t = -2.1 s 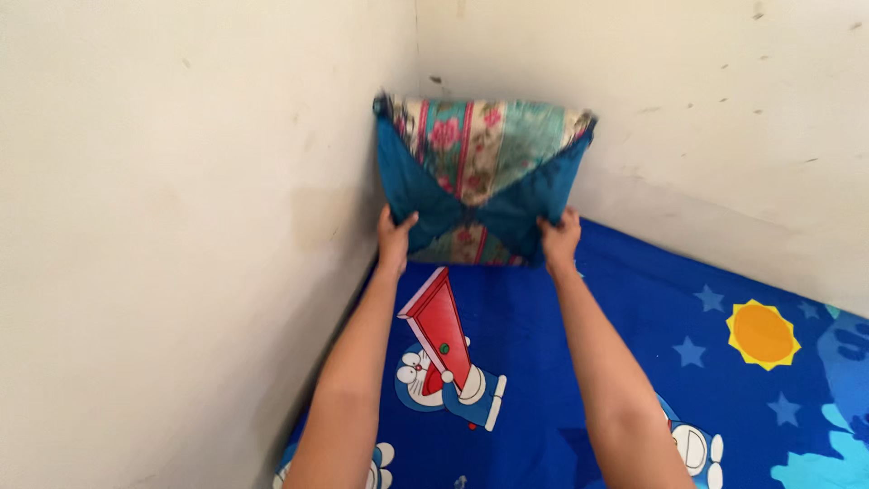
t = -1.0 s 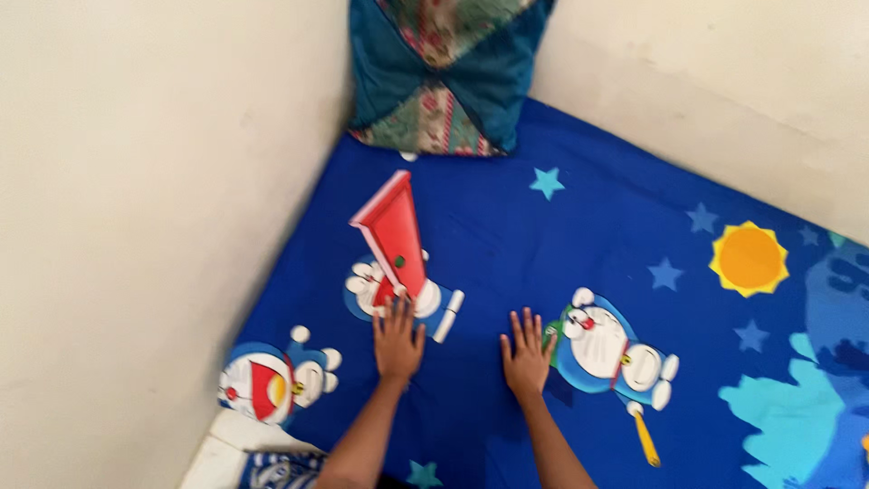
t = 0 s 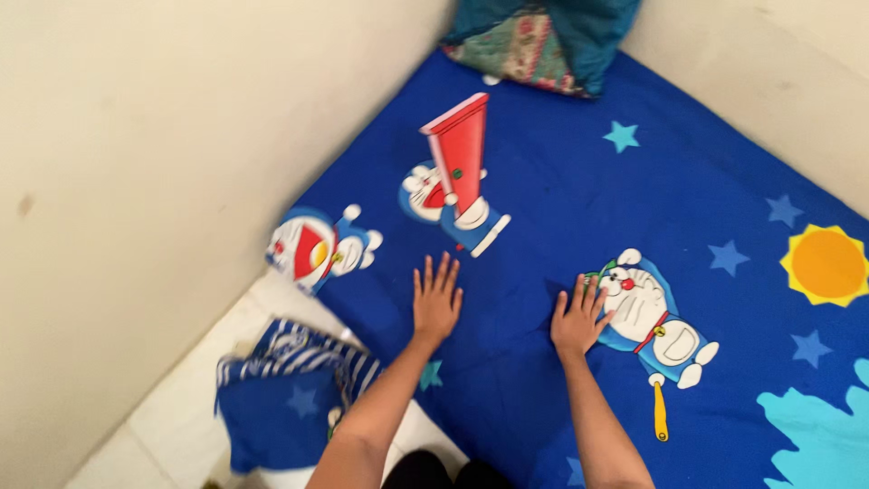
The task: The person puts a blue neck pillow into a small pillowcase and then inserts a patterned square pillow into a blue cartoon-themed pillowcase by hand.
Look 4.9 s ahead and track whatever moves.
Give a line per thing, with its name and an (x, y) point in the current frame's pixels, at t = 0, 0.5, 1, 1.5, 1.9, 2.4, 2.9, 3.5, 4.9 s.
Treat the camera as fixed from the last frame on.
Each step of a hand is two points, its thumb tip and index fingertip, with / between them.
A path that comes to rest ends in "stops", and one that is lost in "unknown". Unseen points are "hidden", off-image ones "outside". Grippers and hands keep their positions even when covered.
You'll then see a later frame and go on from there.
blue U-shaped neck pillow: hidden outside outside outside outside outside outside (191, 468) (579, 321)
left hand: (459, 287)/(453, 257) (408, 352)/(400, 325) (325, 434)/(306, 413) outside outside outside outside outside (637, 418)/(585, 333)
right hand: (562, 293)/(583, 274) (433, 358)/(432, 331) (326, 415)/(321, 380) outside outside outside outside (303, 465)/(306, 400) (637, 377)/(643, 349)

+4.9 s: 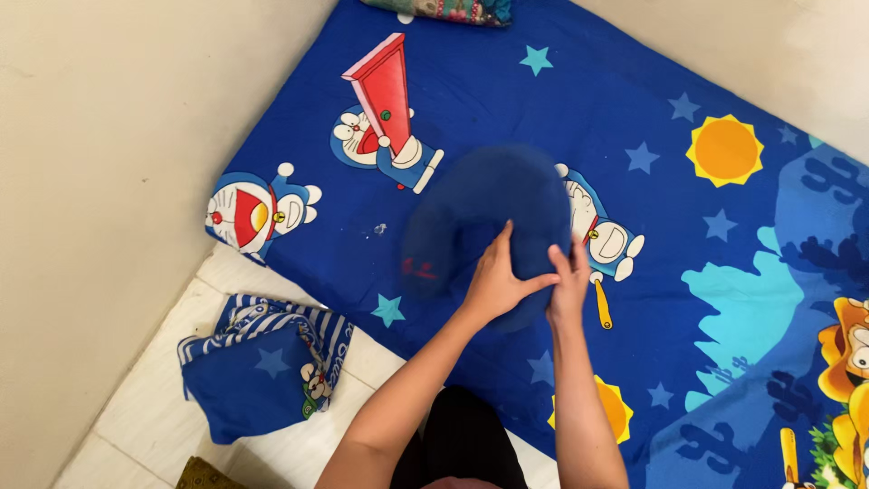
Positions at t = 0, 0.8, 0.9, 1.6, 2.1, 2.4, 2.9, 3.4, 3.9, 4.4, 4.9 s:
blue U-shaped neck pillow: (492, 204) (458, 220) (456, 225) (455, 224) (452, 236) (484, 205) (472, 181) (473, 171) (475, 169) (445, 49) (437, 76)
left hand: (556, 279)/(505, 221) (385, 260)/(368, 234) (423, 252)/(403, 221) (428, 262)/(415, 231) (423, 281)/(387, 274) (427, 236)/(461, 226) (453, 236)/(434, 204) (450, 230)/(426, 197) (398, 211)/(403, 208) (412, 78)/(365, 39) (384, 120)/(352, 100)
right hand: (553, 247)/(559, 226) (489, 232)/(500, 209) (455, 231)/(461, 204) (477, 227)/(486, 201) (512, 261)/(515, 264) (474, 257)/(508, 219) (456, 219)/(458, 189) (536, 174)/(550, 162) (409, 215)/(438, 188) (506, 108)/(514, 85) (484, 114)/(513, 88)

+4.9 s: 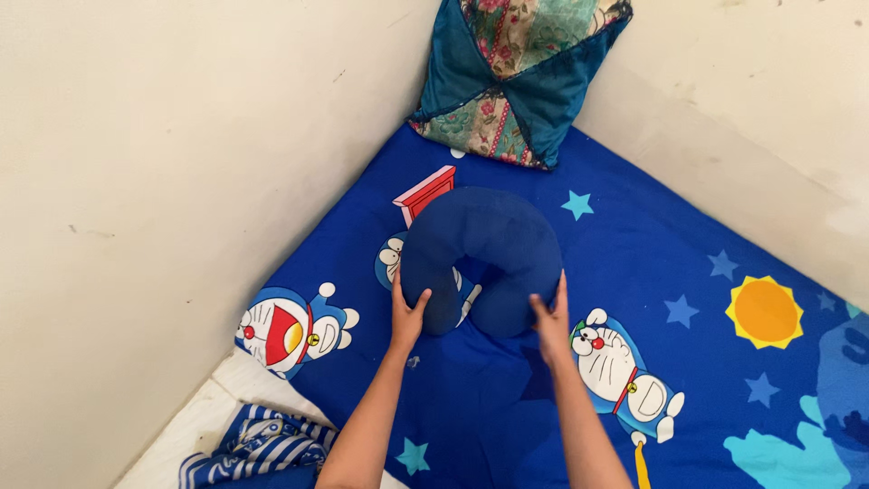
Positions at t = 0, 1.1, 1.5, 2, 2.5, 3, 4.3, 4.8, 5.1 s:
blue U-shaped neck pillow: (483, 238) (503, 74) stops
left hand: (432, 287)/(402, 261) (471, 210)/(457, 179) (470, 195)/(449, 166) (459, 158)/(452, 128) (431, 263)/(417, 236) (398, 351)/(381, 321) outside outside outside
right hand: (532, 295)/(560, 270) (494, 185)/(520, 156) (497, 184)/(517, 164) (495, 187)/(513, 167) (486, 205)/(507, 180) (439, 385)/(448, 354) outside outside outside

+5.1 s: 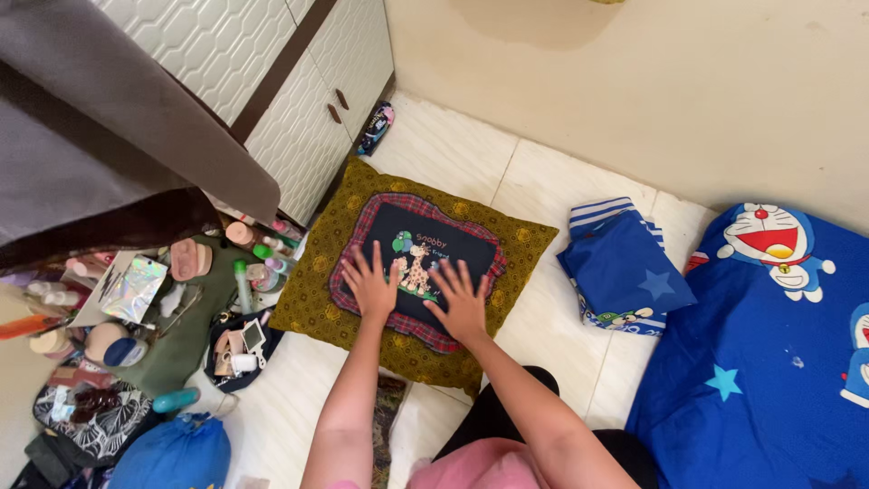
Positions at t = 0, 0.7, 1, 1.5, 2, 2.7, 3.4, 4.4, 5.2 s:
small navy giraffe pillow with plaid frill: (417, 266) (492, 286) (652, 351) (818, 460) (825, 477) (828, 481) outside (824, 476) (841, 484)
left hand: (397, 265)/(377, 243) (446, 269)/(430, 262) (591, 311)/(566, 283) (723, 391)/(743, 360) (745, 443)/(772, 431) (742, 419)/(745, 385) (715, 390)/(699, 375) (702, 447)/(720, 418) (714, 454)/(715, 398)
right hand: (426, 304)/(432, 271) (516, 297)/(535, 279) (650, 377)/(679, 373) (770, 478)/outside outside outside (712, 465)/(768, 459) (804, 477)/(835, 471) outside

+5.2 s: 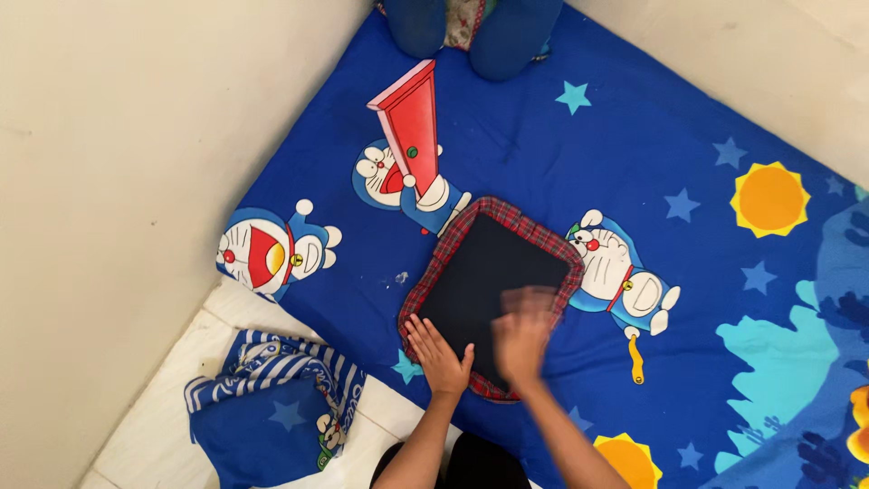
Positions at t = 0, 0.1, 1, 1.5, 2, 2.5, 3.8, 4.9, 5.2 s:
small navy giraffe pillow with plaid frill: (492, 296) (493, 293) (501, 278) (523, 244) (524, 244) (491, 161) outside stops
left hand: (471, 340)/(423, 318) (471, 340)/(426, 316) (516, 235)/(510, 204) (512, 235)/(503, 211) (509, 233)/(500, 220) (391, 103)/(395, 111) (433, 120)/(420, 88) (389, 230)/(378, 201) (301, 290)/(274, 270)
right hand: (504, 318)/(531, 291) (471, 319)/(472, 290) (452, 352)/(465, 290) (468, 274)/(487, 233) (487, 248)/(505, 230) (546, 162)/(545, 166) (471, 118)/(493, 87) (443, 213)/(447, 187) (365, 253)/(370, 223)

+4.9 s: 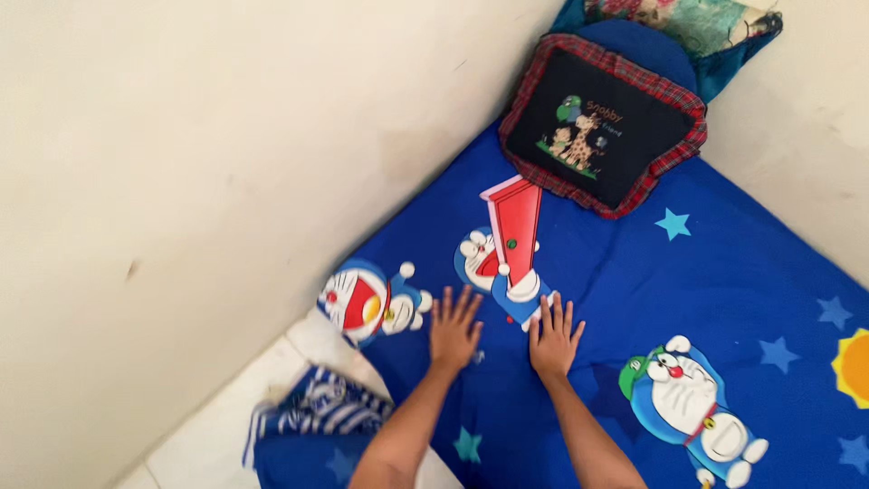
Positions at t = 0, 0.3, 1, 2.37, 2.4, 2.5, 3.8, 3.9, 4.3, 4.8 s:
olive patterned pillow: hidden outside outside outside outside outside outside outside outside (383, 367)
left hand: (480, 324)/(476, 293) (384, 361)/(366, 335) outside outside outside outside outside outside outside outside
right hand: (534, 320)/(544, 296) (448, 337)/(461, 310) outside outside outside outside outside outside outside outside

